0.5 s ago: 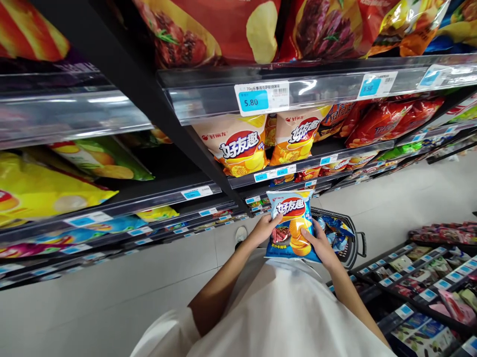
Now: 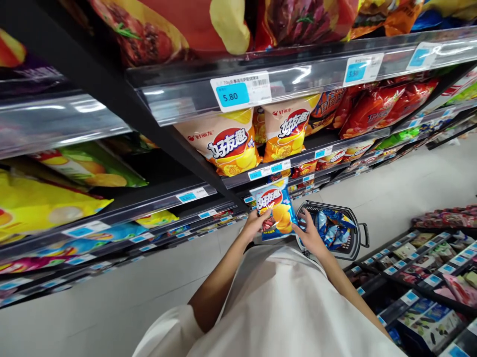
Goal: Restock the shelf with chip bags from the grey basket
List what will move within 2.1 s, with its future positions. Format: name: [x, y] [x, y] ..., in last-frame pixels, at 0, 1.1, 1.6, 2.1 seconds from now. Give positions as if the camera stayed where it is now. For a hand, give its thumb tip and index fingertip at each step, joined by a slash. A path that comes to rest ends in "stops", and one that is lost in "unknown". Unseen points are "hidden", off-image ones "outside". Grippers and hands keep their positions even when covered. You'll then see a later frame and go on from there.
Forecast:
left hand: [273, 209]/[269, 209] [247, 178]/[242, 175] stops
right hand: [293, 223]/[300, 208] [309, 245]/[313, 236] [309, 247]/[311, 240] [303, 247]/[306, 240]

